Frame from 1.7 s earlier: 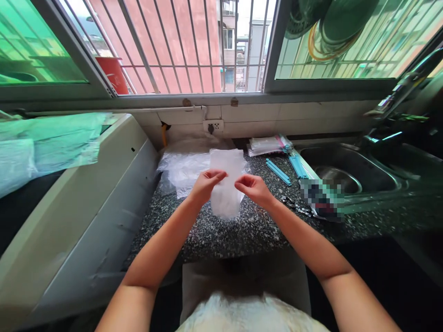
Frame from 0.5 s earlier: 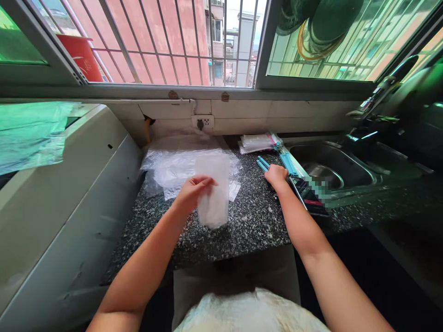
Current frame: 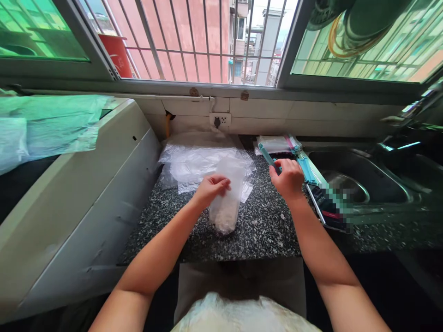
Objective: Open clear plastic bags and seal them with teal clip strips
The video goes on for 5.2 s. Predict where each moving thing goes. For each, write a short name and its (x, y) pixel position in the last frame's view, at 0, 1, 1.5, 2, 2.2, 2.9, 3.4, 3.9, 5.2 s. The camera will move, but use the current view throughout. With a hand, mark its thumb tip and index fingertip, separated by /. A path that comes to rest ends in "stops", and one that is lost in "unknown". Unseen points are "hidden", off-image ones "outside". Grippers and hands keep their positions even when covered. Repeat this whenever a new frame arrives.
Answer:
small clear plastic bag: (226, 197) (232, 213) (228, 216) (229, 211) (229, 211) (227, 212) stops
teal sealing clip: (270, 160) (238, 182) (236, 186) (238, 183) (237, 183) (240, 185) stops
left hand: (233, 181)/(229, 186) (239, 194)/(241, 194) (234, 197)/(238, 192) (233, 190)/(234, 186) (231, 186)/(230, 187) (227, 175)/(230, 187) stops
right hand: (272, 166)/(273, 166) (249, 186)/(246, 184) (246, 188)/(243, 187) (247, 186)/(246, 185) (247, 186)/(246, 185) (246, 188)/(246, 187) (243, 190)/(245, 190) stops

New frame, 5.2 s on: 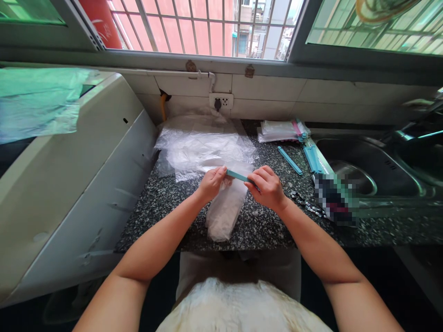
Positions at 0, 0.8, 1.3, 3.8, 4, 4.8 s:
small clear plastic bag: (226, 207) (226, 207) (226, 206) hidden (221, 196) (216, 194)
teal sealing clip: (242, 178) (241, 177) (242, 176) (261, 171) (261, 170) (264, 165)
right hand: (245, 182)/(246, 183) (245, 182)/(245, 182) (247, 182)/(247, 180) (274, 172)/(277, 169) (276, 171)/(279, 168) (287, 165)/(287, 163)

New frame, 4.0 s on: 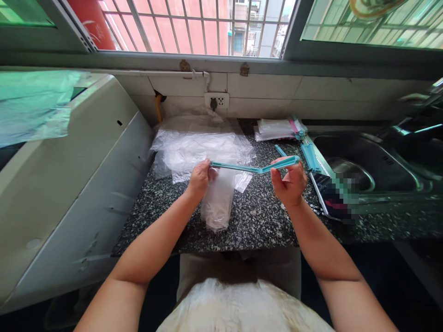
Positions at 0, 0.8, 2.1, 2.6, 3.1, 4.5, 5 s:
small clear plastic bag: (218, 196) (214, 195) (210, 189) (211, 190) (211, 189) (219, 189) (221, 194)
teal sealing clip: (258, 170) (260, 164) (258, 162) (260, 169) (260, 171) (273, 164) (262, 168)
left hand: (211, 156)/(212, 167) (203, 153)/(202, 165) (197, 153)/(203, 163) (201, 153)/(207, 166) (203, 151)/(207, 165) (225, 172)/(219, 173) (227, 175)/(222, 176)
right hand: (272, 169)/(275, 167) (283, 163)/(283, 162) (275, 164)/(276, 160) (253, 172)/(257, 168) (253, 172)/(254, 171) (264, 163)/(265, 161) (256, 168)/(256, 167)

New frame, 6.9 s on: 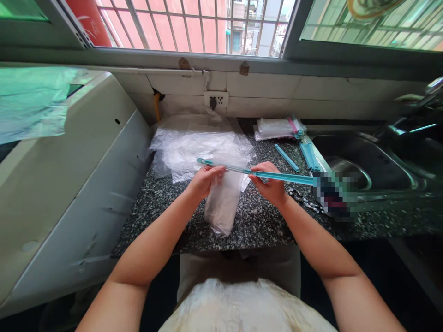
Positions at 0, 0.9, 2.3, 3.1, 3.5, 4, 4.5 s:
teal sealing clip: (253, 172) (250, 170) (228, 166) stops
left hand: (227, 167)/(224, 171) (226, 168)/(222, 170) (228, 169)/(223, 172) (231, 171)/(223, 176) (231, 172)/(219, 179) (231, 173)/(220, 180) (232, 174)/(225, 176)

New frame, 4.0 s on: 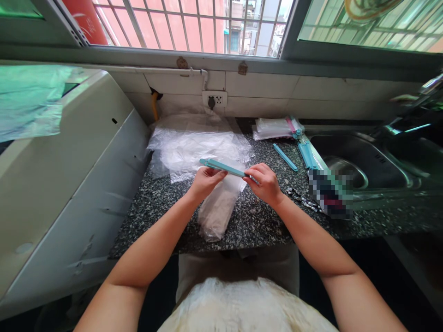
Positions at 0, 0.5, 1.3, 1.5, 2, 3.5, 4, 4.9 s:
small clear plastic bag: (219, 201) (218, 201) (216, 202) (213, 202) (215, 208) stops
teal sealing clip: (224, 167) (224, 167) (223, 167) (222, 168) (233, 181) (236, 185) stops
left hand: (230, 173)/(218, 180) (230, 173)/(224, 176) (228, 167)/(219, 174) (226, 165)/(219, 172) (235, 178)/(234, 179) (233, 174)/(228, 177) (233, 176)/(228, 179) (233, 176)/(228, 182)
right hand: (244, 177)/(242, 175) (243, 177)/(242, 176) (241, 178)/(241, 177) (240, 181)/(240, 179) (240, 180)/(240, 179) (234, 187)/(242, 190) stops

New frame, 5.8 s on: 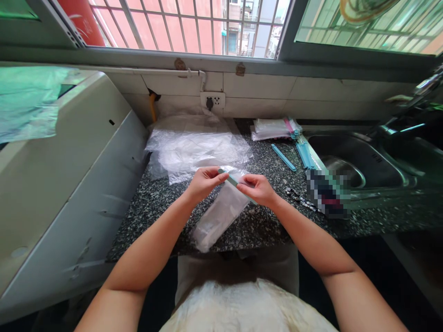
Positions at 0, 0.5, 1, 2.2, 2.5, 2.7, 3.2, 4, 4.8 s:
small clear plastic bag: (220, 211) (229, 209) (234, 198) (243, 183) (248, 177) (249, 176) (252, 173) (246, 176) (228, 191)
teal sealing clip: (235, 183) (235, 176) (243, 169) (256, 157) (264, 151) (265, 150) (269, 148) (260, 154) (230, 168)
left hand: (232, 175)/(227, 182) (232, 172)/(226, 178) (240, 193)/(231, 199) (239, 193)/(230, 199) (238, 192)/(229, 197) (236, 191)/(231, 196) (236, 191)/(230, 197) (233, 179)/(229, 176) (222, 168)/(218, 168)
right hand: (236, 185)/(244, 191) (242, 180)/(247, 183) (249, 173)/(253, 176) (262, 161)/(264, 165) (269, 156)/(270, 161) (271, 155)/(271, 159) (274, 153)/(274, 158) (266, 159)/(265, 164) (245, 175)/(244, 170)

